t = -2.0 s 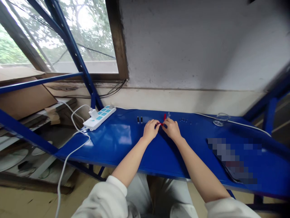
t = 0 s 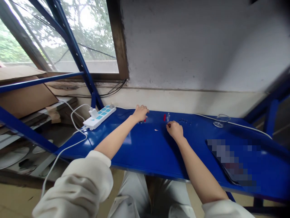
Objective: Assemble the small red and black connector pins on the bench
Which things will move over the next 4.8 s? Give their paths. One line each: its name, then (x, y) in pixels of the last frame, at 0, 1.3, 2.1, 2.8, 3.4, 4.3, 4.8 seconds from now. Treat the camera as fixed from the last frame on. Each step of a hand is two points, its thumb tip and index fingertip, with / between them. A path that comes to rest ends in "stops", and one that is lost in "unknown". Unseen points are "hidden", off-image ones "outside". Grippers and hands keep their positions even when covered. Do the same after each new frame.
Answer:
red pen-like connector pin: (164, 118) (164, 118) (158, 123) (158, 123) (156, 121) (161, 119) (160, 122)
left hand: (147, 116)/(149, 114) (161, 120)/(162, 120) (157, 124)/(156, 123) (156, 123)/(156, 123) (154, 121)/(152, 121) (159, 125)/(158, 117) (158, 123)/(158, 122)
right hand: (168, 125)/(168, 125) (166, 125)/(166, 121) (166, 125)/(166, 121) (165, 125)/(165, 121) (167, 119)/(167, 119) (166, 119)/(166, 120) (164, 122)/(162, 119)

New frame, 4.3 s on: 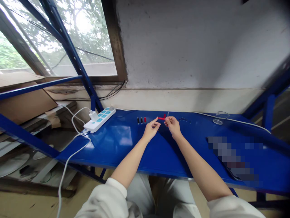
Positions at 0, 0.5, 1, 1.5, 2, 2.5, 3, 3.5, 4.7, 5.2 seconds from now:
red pen-like connector pin: (161, 119) (161, 122) (161, 122) (161, 119) (149, 119) stops
red pen-like connector pin: (164, 116) (164, 116) (164, 116) (164, 116) (164, 116) (164, 116) (164, 116) hidden (160, 122) (160, 122)
left hand: (160, 125)/(158, 117) (158, 123)/(158, 122) (159, 124)/(160, 123) (159, 117)/(159, 117) (148, 117)/(148, 117) (148, 118)/(149, 118) (150, 117)/(150, 116) (164, 121)/(166, 112) (157, 122)/(157, 122) (157, 123)/(157, 122)
right hand: (166, 118)/(166, 119) (165, 122)/(162, 118) (164, 125)/(162, 118) (165, 125)/(162, 118) (164, 126)/(161, 119) (164, 126)/(161, 120) (166, 125)/(161, 123) (170, 125)/(168, 123) (164, 122)/(166, 118) (165, 122)/(164, 119)

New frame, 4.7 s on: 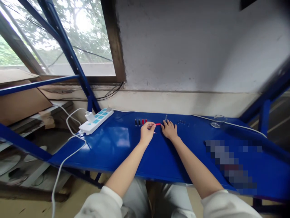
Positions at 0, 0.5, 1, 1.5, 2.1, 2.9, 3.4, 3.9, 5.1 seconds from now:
red pen-like connector pin: (158, 125) (158, 125) (156, 124) (156, 124) (161, 123) (150, 122) stops
clear plastic cap: (166, 117) (166, 117) (164, 121) (162, 122) (164, 123) hidden hidden hidden hidden
left hand: (155, 125)/(155, 124) (155, 125)/(155, 124) (153, 124)/(153, 123) (153, 124)/(153, 123) (160, 122)/(160, 121) (154, 118)/(151, 120) (151, 121)/(152, 121) (146, 110)/(148, 109) (145, 122)/(146, 127)
right hand: (162, 125)/(164, 121) (163, 124)/(163, 121) (170, 119)/(169, 121) (168, 119)/(168, 122) (165, 121)/(163, 121) (165, 122)/(163, 121) (164, 122)/(163, 121) (166, 121)/(164, 121) (168, 122)/(165, 123)

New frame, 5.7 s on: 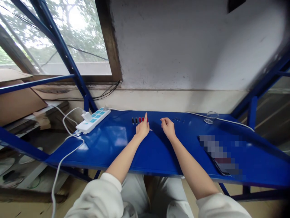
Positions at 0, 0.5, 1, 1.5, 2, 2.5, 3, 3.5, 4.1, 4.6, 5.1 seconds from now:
red pen-like connector pin: (148, 121) (150, 121) (154, 122) (152, 122) (149, 121) (151, 125) (152, 126) (153, 127) (162, 115) stops
left hand: (148, 123)/(146, 113) (147, 121)/(150, 119) (153, 122)/(153, 121) (149, 120)/(150, 123) (147, 119)/(148, 122) (151, 121)/(151, 123) (151, 122)/(152, 124) (151, 123)/(152, 123) (151, 127)/(154, 126) (153, 128)/(155, 128) (151, 127)/(152, 122)
right hand: (163, 119)/(161, 121) (161, 119)/(160, 121) (160, 119)/(159, 127) (157, 121)/(157, 124) (161, 118)/(161, 122) (153, 125)/(154, 127) (152, 126)/(153, 127) (151, 129)/(153, 130) (162, 118)/(163, 118) stops

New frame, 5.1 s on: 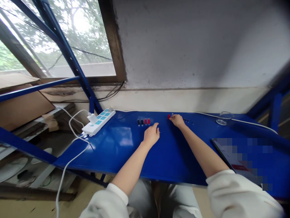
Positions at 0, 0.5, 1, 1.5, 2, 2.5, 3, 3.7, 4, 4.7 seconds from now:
red pen-like connector pin: (149, 122) (154, 122) (159, 123) (162, 125) (160, 125) (161, 126) (158, 126) (159, 129) (165, 120) (169, 118)
clear plastic cap: hidden hidden hidden hidden (164, 125) (164, 127) (162, 122) hidden hidden (172, 118)
left hand: (158, 129)/(159, 123) (152, 127)/(148, 117) (155, 123)/(156, 121) (160, 123)/(159, 122) (156, 121)/(157, 125) (158, 122)/(158, 126) (154, 120)/(155, 125) (157, 122)/(159, 125) (157, 123)/(158, 125) (162, 129)/(164, 131)
right hand: (170, 119)/(170, 120) (171, 121)/(173, 120) (166, 124)/(166, 126) (168, 122)/(166, 128) (165, 124)/(163, 126) (165, 124)/(163, 129) (168, 122)/(164, 126) (158, 130)/(159, 132) (165, 123)/(167, 124) (169, 120)/(170, 122)

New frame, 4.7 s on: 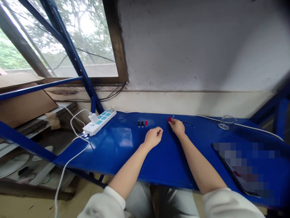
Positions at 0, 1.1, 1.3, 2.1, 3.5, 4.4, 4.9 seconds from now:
red pen-like connector pin: (146, 123) (146, 123) (146, 123) (156, 122) (159, 125) (157, 126) (158, 130)
left hand: (162, 131)/(164, 133) (162, 131)/(163, 132) (154, 127)/(153, 119) (152, 123)/(153, 121) (156, 123)/(156, 124) (155, 122)/(155, 125) (158, 125)/(159, 126)
right hand: (170, 122)/(171, 124) (170, 123)/(172, 124) (170, 123)/(172, 124) (169, 121)/(170, 127) (165, 125)/(164, 124) (162, 126)/(162, 125) (158, 131)/(158, 131)

